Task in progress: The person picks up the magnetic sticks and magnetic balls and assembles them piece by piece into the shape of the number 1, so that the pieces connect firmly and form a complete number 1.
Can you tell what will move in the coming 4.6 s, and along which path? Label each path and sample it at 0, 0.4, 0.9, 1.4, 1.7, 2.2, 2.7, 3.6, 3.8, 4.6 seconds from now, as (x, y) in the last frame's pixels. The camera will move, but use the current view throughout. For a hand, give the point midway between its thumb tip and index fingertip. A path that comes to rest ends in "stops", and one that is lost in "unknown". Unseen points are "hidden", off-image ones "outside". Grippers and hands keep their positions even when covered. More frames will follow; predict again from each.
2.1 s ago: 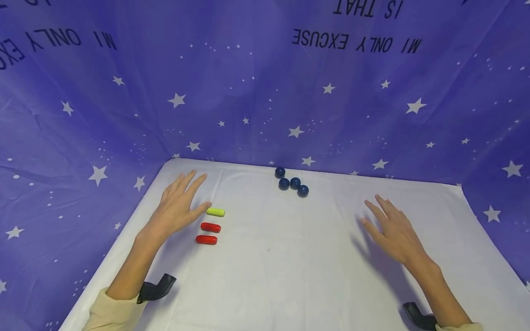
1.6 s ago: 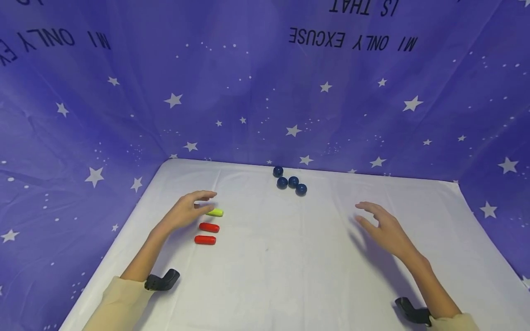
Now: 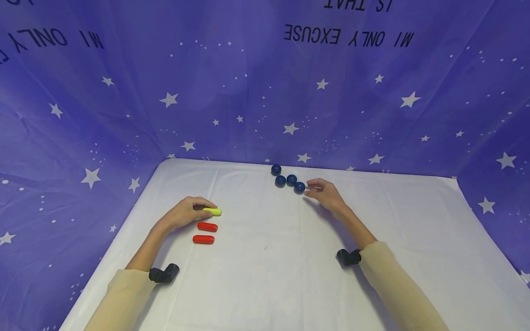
yellow-green magnetic stick: (213, 211) (213, 211) (212, 211) (214, 210) (222, 202) (245, 200) (257, 197) (267, 195) (268, 194) (273, 195)
dark blue magnetic ball: (300, 188) (300, 187) (299, 187) (299, 187) (300, 187) (300, 187) (299, 187) (292, 188) (289, 189) (284, 191)
left hand: (211, 213) (211, 213) (211, 213) (213, 212) (221, 204) (243, 201) (257, 199) (266, 196) (267, 196) (272, 197)
right hand: (305, 189) (300, 187) (299, 186) (300, 186) (300, 186) (300, 186) (300, 186) (292, 187) (289, 188) (284, 190)

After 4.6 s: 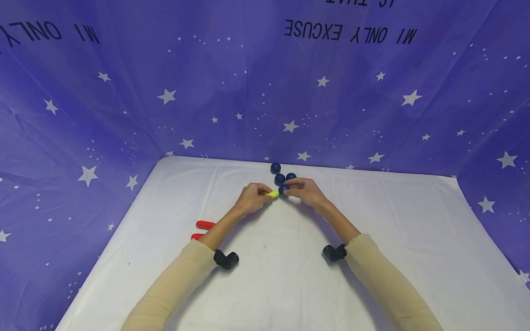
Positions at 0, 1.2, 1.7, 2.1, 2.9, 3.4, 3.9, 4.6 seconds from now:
yellow-green magnetic stick: (272, 194) (276, 195) (283, 195) (294, 196) (314, 193) stops
dark blue magnetic ball: (283, 189) (284, 188) (288, 186) (298, 184) (316, 182) stops
left hand: (271, 196) (275, 197) (281, 197) (279, 189) (277, 180) (278, 178) (279, 178) (281, 182)
right hand: (283, 188) (284, 188) (288, 186) (298, 182) (316, 180) stops

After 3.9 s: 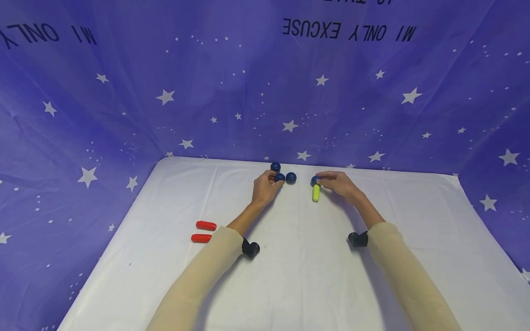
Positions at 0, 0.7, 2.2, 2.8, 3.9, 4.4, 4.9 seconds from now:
dark blue magnetic ball: (279, 178) (281, 182) (318, 204) stops
left hand: (279, 178) (280, 182) (317, 204) stops
right hand: (317, 180) (317, 179) (316, 179) (316, 179) (319, 177) (321, 191) (319, 201)

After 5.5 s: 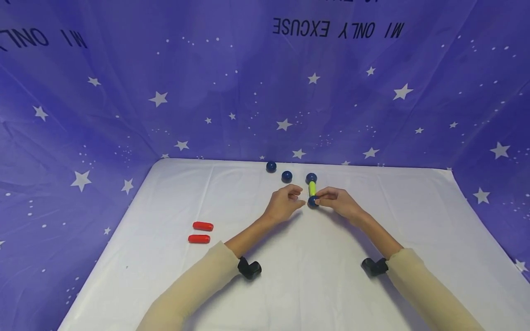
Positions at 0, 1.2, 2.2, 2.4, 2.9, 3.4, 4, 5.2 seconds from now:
red magnetic stick: (203, 226) (203, 226) (204, 224) (208, 223) (230, 214) (258, 213) (283, 215) (312, 219)
left hand: (302, 196) (209, 213) (202, 227) (205, 226) (229, 218) (256, 215) (283, 217) (314, 219)

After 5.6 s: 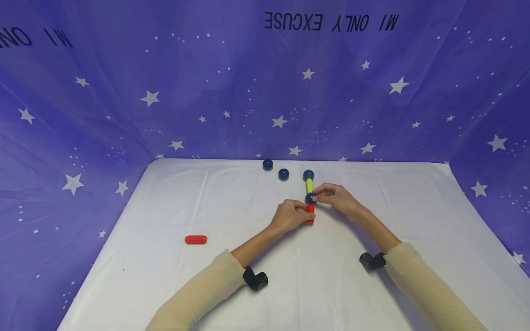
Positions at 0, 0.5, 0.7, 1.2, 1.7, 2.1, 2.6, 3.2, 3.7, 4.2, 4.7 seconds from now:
left hand: (311, 215) (312, 214) (313, 213) (312, 212) (312, 213) (313, 213) (310, 211) (284, 182) (282, 174) (282, 172) (286, 176)

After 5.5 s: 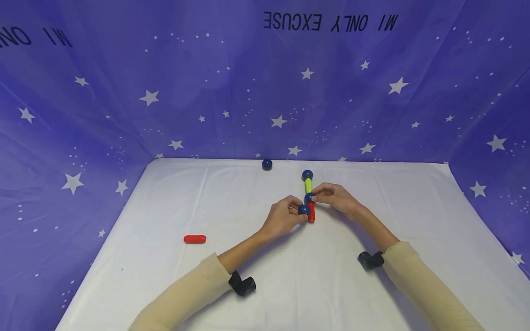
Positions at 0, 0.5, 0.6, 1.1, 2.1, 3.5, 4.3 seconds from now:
dark blue magnetic ball: (304, 211) (311, 228) stops
left hand: (304, 212) (311, 231) (312, 230) (312, 230) (310, 228) (206, 214) (196, 240)

